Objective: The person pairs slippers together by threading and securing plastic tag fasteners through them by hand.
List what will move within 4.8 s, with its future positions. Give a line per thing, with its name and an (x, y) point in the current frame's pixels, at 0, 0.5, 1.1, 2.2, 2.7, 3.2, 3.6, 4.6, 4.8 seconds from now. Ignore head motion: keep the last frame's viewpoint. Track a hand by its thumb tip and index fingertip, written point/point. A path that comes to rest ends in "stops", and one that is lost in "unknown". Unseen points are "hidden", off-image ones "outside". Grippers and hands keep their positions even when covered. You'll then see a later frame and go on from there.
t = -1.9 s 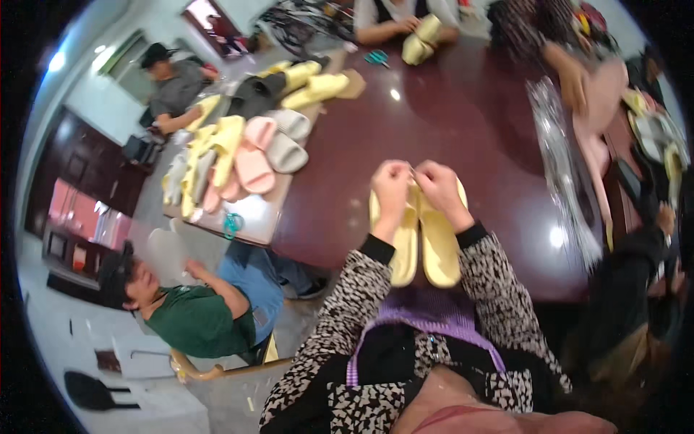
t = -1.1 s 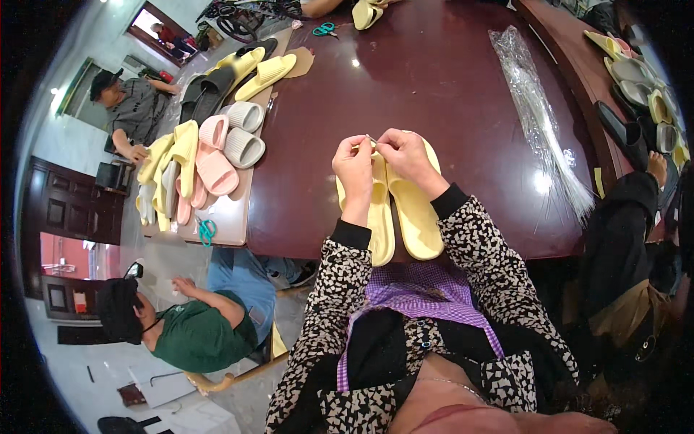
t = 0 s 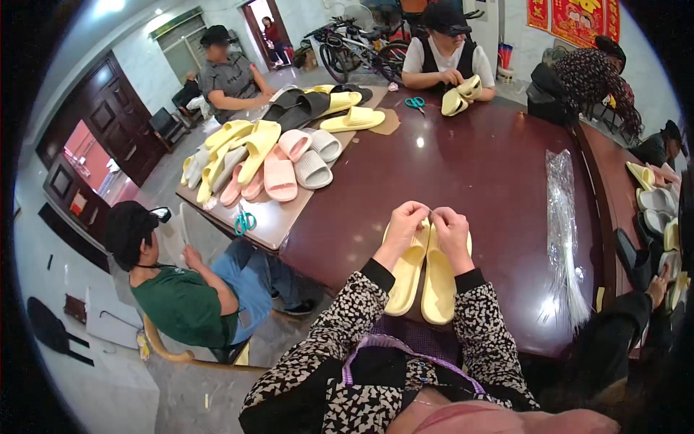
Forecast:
pair of yellow slippers: (423, 271) (427, 274) (427, 274) (433, 268) (439, 266) (434, 271) (435, 252) hidden hidden
pair of light gray slippers: hidden hidden hidden hidden (237, 200) (237, 200) (267, 198) (336, 197) (344, 193)
left hand: (427, 209)/(428, 212) (431, 213)/(431, 217) (431, 214)/(432, 217) (330, 129)/(322, 121) (324, 159)/(325, 154) (391, 258)/(392, 250) (384, 256)/(386, 248) (332, 190)/(321, 180) (353, 186)/(344, 179)
right hand: (437, 214)/(437, 216) (439, 218)/(440, 219) (437, 218)/(437, 220) (450, 220)/(449, 213) (457, 215)/(457, 208) (436, 271)/(444, 266) (441, 249)/(447, 255) (487, 252)/(491, 244) (440, 263)/(440, 258)

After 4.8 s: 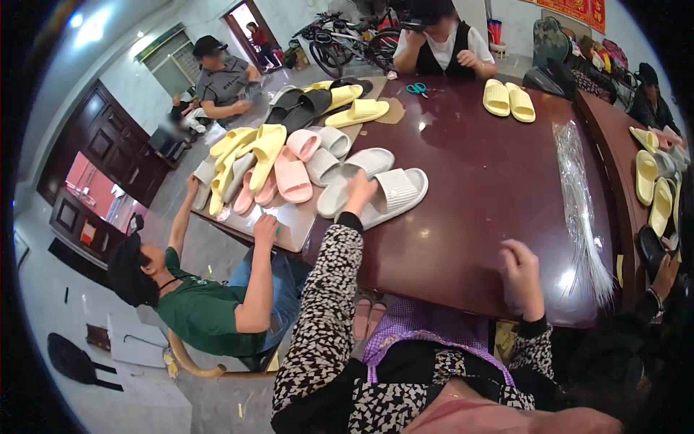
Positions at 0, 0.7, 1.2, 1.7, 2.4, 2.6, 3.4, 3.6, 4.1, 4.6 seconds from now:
pair of light gray slippers: (372, 189) (446, 222) stops
thin plastic tag fastener: hidden hidden hidden (491, 272) (473, 272) (464, 267) (436, 249) (444, 240) (446, 220) (462, 198)
left hand: (379, 180)/(366, 175) (446, 210)/(436, 207) (451, 244)/(452, 231) (478, 273)/(481, 265) (462, 271)/(465, 267) (442, 273)/(444, 269) (432, 267)/(428, 266) (439, 255)/(434, 256) (447, 233)/(440, 237) (445, 222)/(440, 222)
right hand: (511, 249)/(509, 242) (537, 269)/(539, 263) (545, 271)/(551, 262) (499, 280)/(501, 269) (487, 280)/(484, 270) (479, 270)/(472, 260) (453, 253)/(447, 250) (458, 242)/(452, 238) (493, 195)/(492, 193) (469, 186)/(480, 186)

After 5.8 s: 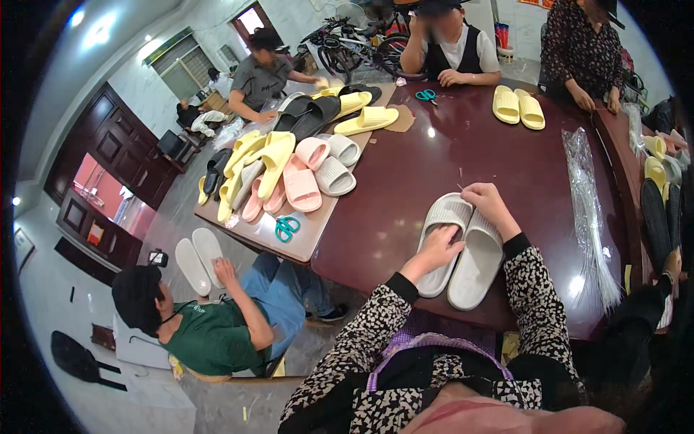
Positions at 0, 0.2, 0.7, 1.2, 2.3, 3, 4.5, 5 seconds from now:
pair of light gray slippers: (462, 250) (463, 259) (467, 270) (465, 269) (469, 262) (465, 262) (471, 265) (475, 267)
thin plastic tag fastener: (462, 187) (469, 199) (469, 210) (463, 214) (467, 208) (464, 206) (469, 208) (468, 213)
left hand: (462, 243)/(458, 233) (453, 243)/(452, 236) (465, 206)/(469, 207) (460, 202)/(464, 203) (458, 207)/(463, 206) stops
right hand: (464, 195)/(464, 195) (470, 207)/(469, 207) (466, 226)/(465, 224) (466, 227)/(466, 225) (474, 210)/(471, 209) (470, 210)/(469, 209) (475, 210)/(474, 209) (474, 216)/(474, 217)

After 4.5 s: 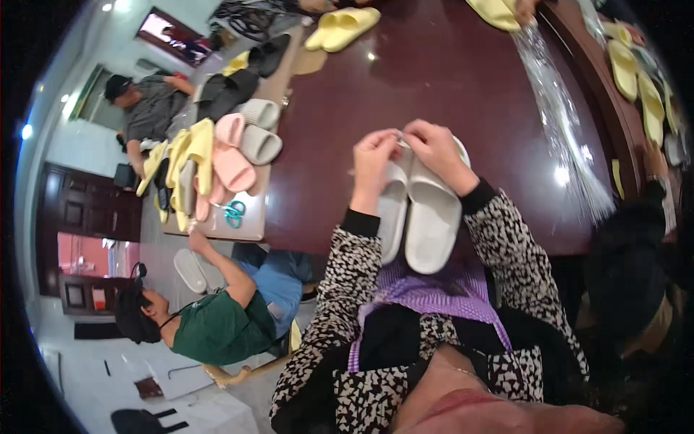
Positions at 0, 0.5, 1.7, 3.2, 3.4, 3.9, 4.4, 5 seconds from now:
pair of light gray slippers: (411, 202) (413, 206) (416, 210) (415, 207) (416, 207) (416, 207) (412, 200) (403, 190)
thin plastic tag fastener: (400, 133) (399, 139) (404, 140) (405, 139) (406, 139) (405, 139) (390, 142) (384, 132)
left hand: (393, 136)/(397, 133) (392, 138)/(395, 135) (398, 140)/(402, 141) (401, 140)/(402, 143) (401, 140)/(402, 143) (401, 139)/(402, 142) (376, 130)/(380, 133) (354, 139)/(354, 136)
right hand: (406, 135)/(406, 133) (407, 142)/(408, 142) (411, 142)/(411, 140) (412, 142)/(412, 141) (413, 142)/(412, 140) (412, 140)/(409, 138) (428, 184)/(424, 175) (426, 188)/(422, 174)

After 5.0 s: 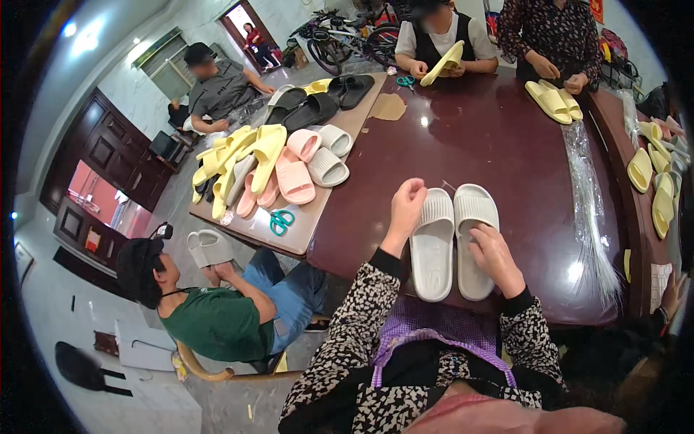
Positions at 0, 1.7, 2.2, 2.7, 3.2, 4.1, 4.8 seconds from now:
pair of light gray slippers: (454, 242) (615, 178) hidden hidden hidden hidden hidden
pair of light gray slippers: (211, 252) (211, 252) (211, 252) (404, 184) (465, 215) (472, 221) (472, 221)
thin plastic tag fastener: hidden hidden hidden hidden hidden (547, 233) (431, 204)
left hand: (422, 188)/(423, 185) (416, 250)/(417, 241) (407, 230)/(407, 223) (407, 176)/(394, 172) (466, 206)/(458, 202) (539, 230)/(539, 233) (471, 212)/(476, 217)
right hand: (474, 245)/(474, 232) (628, 235)/(621, 238) (600, 204)/(605, 196) (579, 234)/(581, 228) (615, 239)/(616, 229) (570, 246)/(570, 242) (518, 255)/(510, 254)

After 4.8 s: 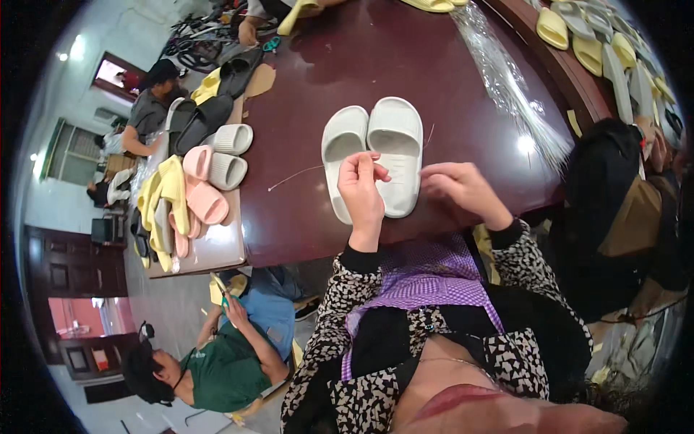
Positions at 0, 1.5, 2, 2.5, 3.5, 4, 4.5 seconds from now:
thin plastic tag fastener: (317, 168) (391, 209) (383, 158) (379, 150) (369, 123) (336, 108) (340, 105)
left hand: (362, 154)/(370, 157) (378, 204)/(380, 214) (377, 163)/(379, 171) (376, 152)/(381, 161) (359, 145)/(362, 156) (361, 145)/(365, 148) (358, 144)/(363, 149)
right hand: (436, 174)/(428, 175) (403, 194)/(403, 213) (391, 150)/(399, 163) (414, 129)/(429, 137) (370, 88)/(369, 89) (345, 114)/(347, 114) (342, 109)/(345, 111)

